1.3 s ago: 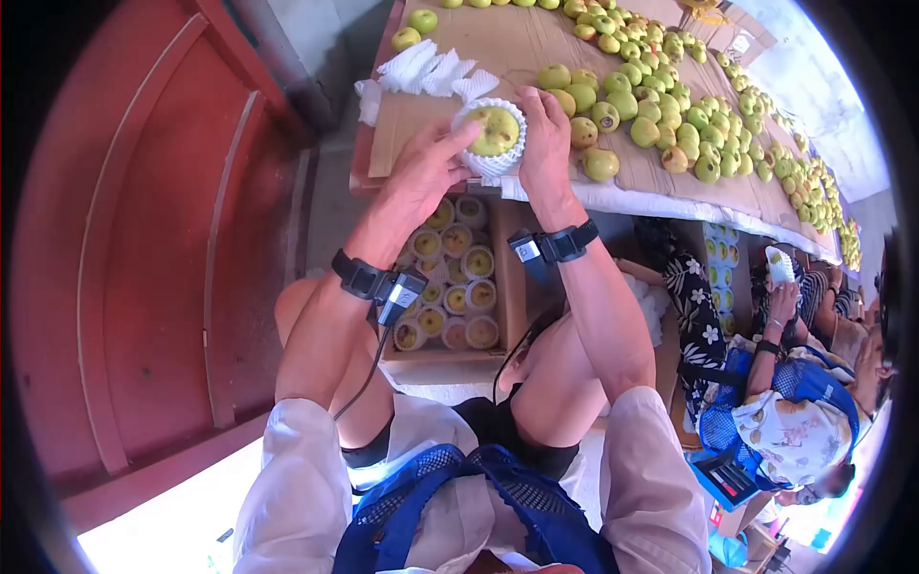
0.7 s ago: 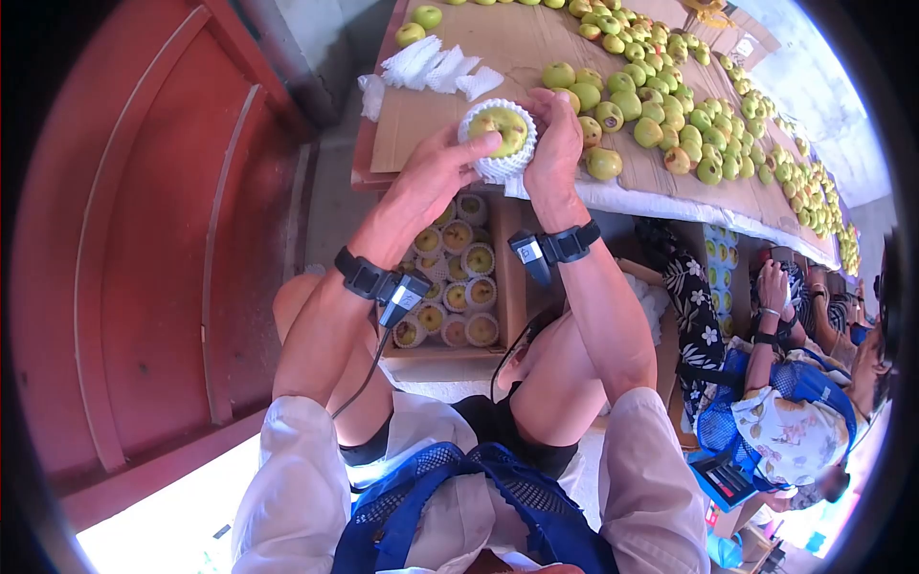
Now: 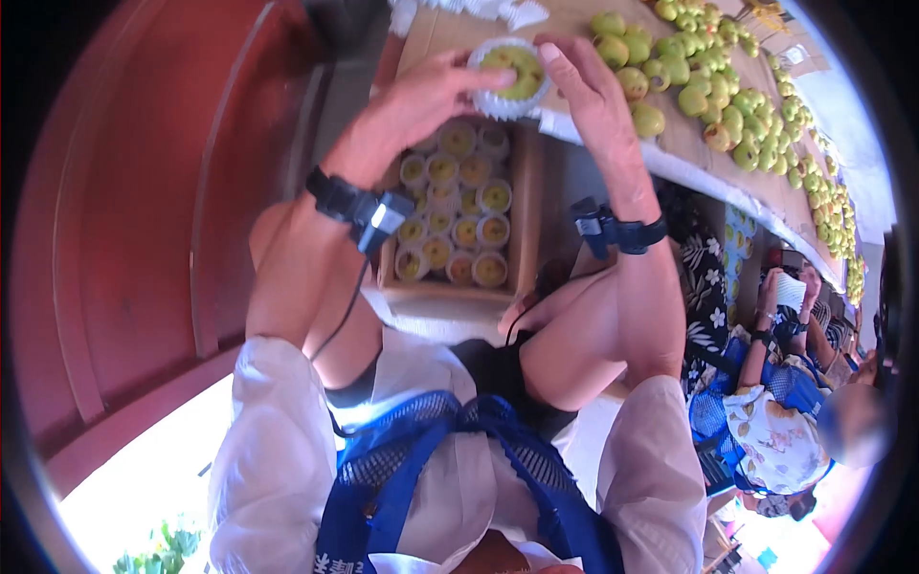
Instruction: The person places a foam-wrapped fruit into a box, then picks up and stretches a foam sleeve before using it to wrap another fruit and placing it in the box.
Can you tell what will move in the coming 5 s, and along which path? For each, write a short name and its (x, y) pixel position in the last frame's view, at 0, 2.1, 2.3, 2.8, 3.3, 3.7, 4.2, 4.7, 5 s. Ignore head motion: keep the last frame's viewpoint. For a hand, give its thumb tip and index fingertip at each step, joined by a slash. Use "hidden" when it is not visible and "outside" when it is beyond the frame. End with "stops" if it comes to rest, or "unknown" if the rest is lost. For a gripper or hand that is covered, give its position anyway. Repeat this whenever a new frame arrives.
green fruit wrapped in white foam net: (508, 76) hidden hidden hidden hidden (419, 208) stops
white foam net sleeve: (526, 14) (526, 14) (526, 14) (526, 14) (526, 14) (526, 14) (526, 13) (536, 13) (512, 46)
left hand: (509, 77)/(517, 64) (413, 73)/(413, 83) (416, 71)/(414, 83) (409, 63)/(415, 77) (400, 44)/(408, 45) (363, 23)/(366, 13) (350, 20)/(355, 11) (391, 31)/(401, 21) (447, 42)/(447, 32)
right hand: (550, 51)/(542, 47) (419, 222)/(418, 195) (415, 218)/(415, 193) (417, 210)/(416, 190) (423, 215)/(421, 193) (430, 132)/(434, 125) (500, 41)/(512, 23) (552, 40)/(556, 24) (545, 61)/(541, 45)

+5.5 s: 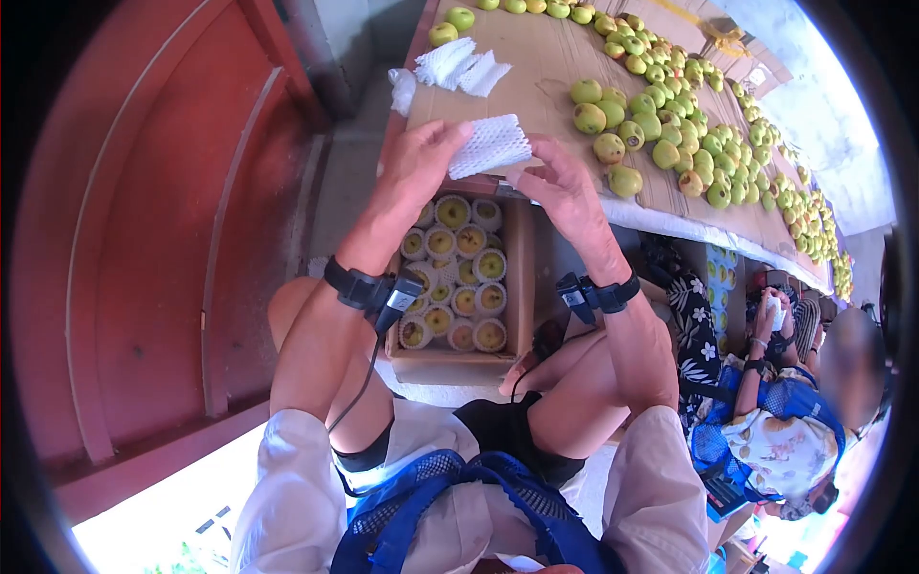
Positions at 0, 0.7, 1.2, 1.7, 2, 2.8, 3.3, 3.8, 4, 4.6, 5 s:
white foam net sleeve: (488, 146) (501, 171) (542, 156) (530, 156) (526, 177) (535, 165) (538, 175) (551, 175) (556, 165) (540, 168) (533, 175)
left hand: (470, 125)/(474, 134) (480, 124)/(504, 129) (491, 136)/(509, 137) (489, 140)/(509, 132) (488, 157)/(509, 146) (503, 165)/(501, 150) (498, 163)/(499, 151) (511, 169)/(511, 149) (515, 177)/(514, 152) (504, 172)/(499, 152) (492, 169)/(486, 150)
right hand: (515, 167)/(509, 147) (530, 166)/(503, 152) (554, 151)/(522, 135) (542, 160)/(512, 146) (545, 162)/(521, 158) (524, 176)/(529, 169) (530, 174)/(522, 163) (542, 166)/(535, 162) (554, 156)/(549, 152) (540, 163)/(537, 157) (530, 170)/(529, 163)

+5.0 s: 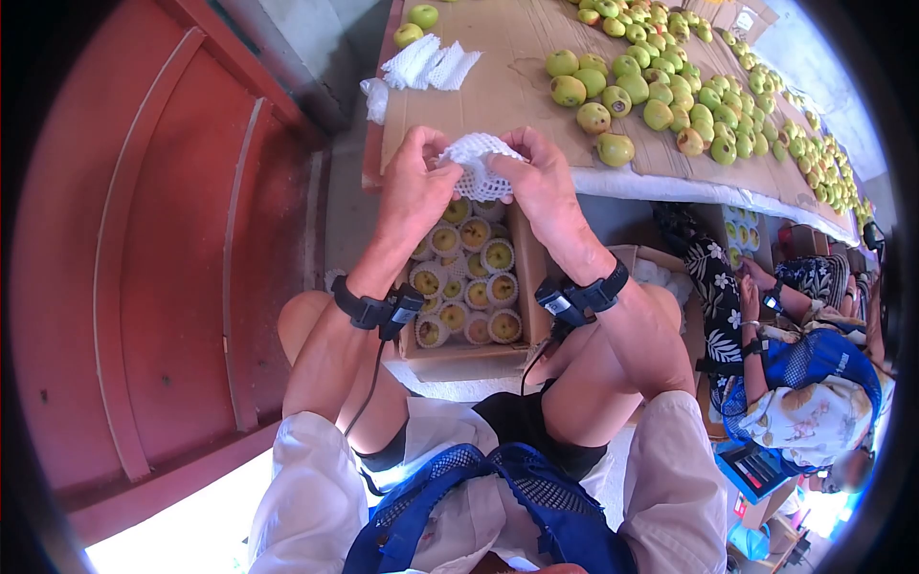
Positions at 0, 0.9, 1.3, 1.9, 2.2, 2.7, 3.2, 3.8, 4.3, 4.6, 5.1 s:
white foam net sleeve: (481, 165) (497, 159) (497, 150) (493, 155) (493, 157) (467, 145) (475, 146) (491, 141) (502, 138) (498, 153) (479, 148)
left hand: (457, 164)/(448, 146) (463, 143)/(472, 133) (493, 157)/(499, 151) (480, 165)/(473, 140) (482, 168)/(478, 146) (463, 155)/(477, 134) (464, 161)/(481, 143) (448, 124)/(481, 121) (458, 128)/(484, 121) (464, 129)/(496, 132) (456, 127)/(480, 122)
right hand: (493, 158)/(494, 150) (513, 146)/(504, 144) (511, 144)/(509, 144) (513, 151)/(510, 148) (508, 154)/(508, 146) (525, 131)/(495, 127) (503, 149)/(494, 149) (522, 141)/(508, 137) (543, 134)/(518, 124) (529, 125)/(503, 119) (527, 125)/(510, 118)

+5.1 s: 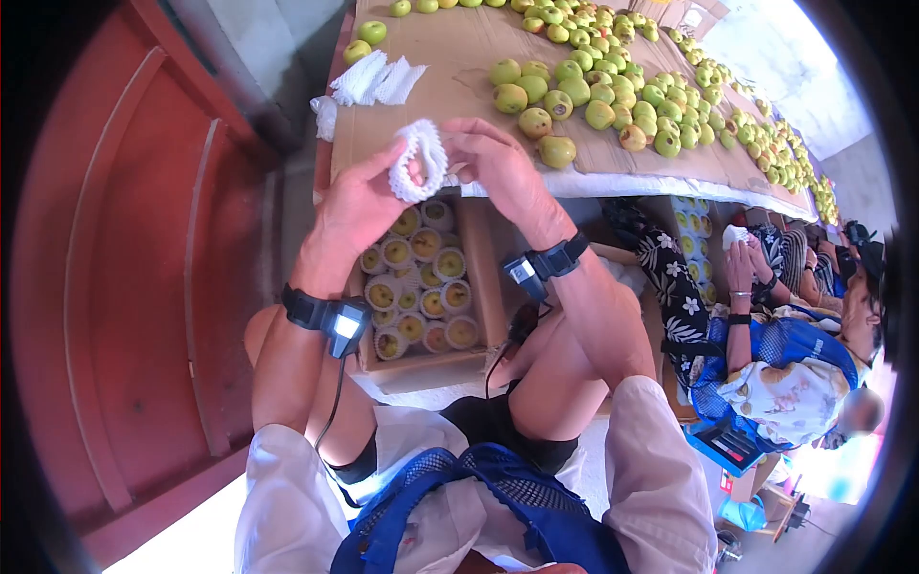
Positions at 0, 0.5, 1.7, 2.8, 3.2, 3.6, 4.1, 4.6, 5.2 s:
white foam net sleeve: (418, 161) (388, 147) (380, 141) (378, 143) (374, 140) (355, 138) (354, 137) (358, 135) (391, 134)
green fruit with brown blemish: (556, 151) (552, 152) (500, 128) (471, 141) (482, 130) (467, 136) (436, 147) (442, 142) (442, 142)
left hand: (395, 142)/(419, 136) (365, 132)/(384, 122) (357, 132)/(355, 103) (353, 127)/(372, 114) (348, 124)/(370, 114) (327, 122)/(349, 112) (324, 123)/(346, 111) (330, 121)/(351, 109) (376, 126)/(393, 116)
right hand: (464, 135)/(449, 129) (551, 142)/(577, 135) (505, 142)/(506, 112) (456, 168)/(481, 109) (462, 154)/(492, 105) (460, 154)/(475, 123) (431, 170)/(445, 127) (445, 140)/(467, 114) (415, 151)/(422, 132)

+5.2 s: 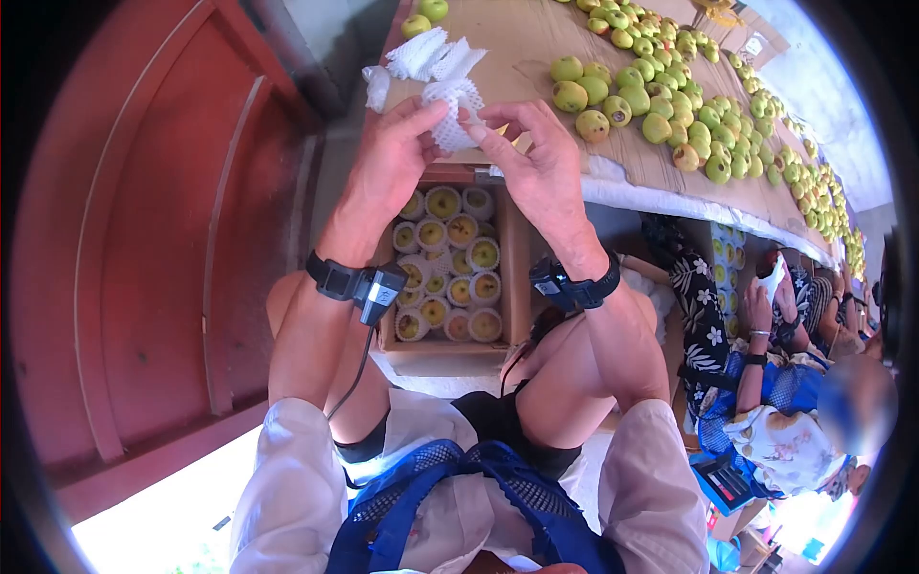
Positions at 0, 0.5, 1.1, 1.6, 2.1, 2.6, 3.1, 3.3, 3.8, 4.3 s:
white foam net sleeve: (452, 115) (475, 120) (476, 129) (483, 134) (495, 138) (496, 133) (503, 131) (504, 128) (496, 123) (497, 132)
left hand: (437, 104)/(455, 97) (447, 114)/(463, 112) (431, 104)/(461, 106) (448, 113)/(474, 116) (459, 116)/(488, 116) (465, 112)/(489, 109) (477, 108)/(492, 109) (475, 107)/(485, 108) (473, 106)/(477, 110) (471, 112)/(474, 123)
right hand: (476, 137)/(486, 118) (489, 133)/(495, 125) (508, 124)/(505, 124) (513, 125)/(501, 121) (528, 126)/(521, 121) (534, 102)/(506, 116) (530, 105)/(522, 116) (524, 107)/(519, 118) (511, 99)/(513, 110) (513, 106)/(517, 117)

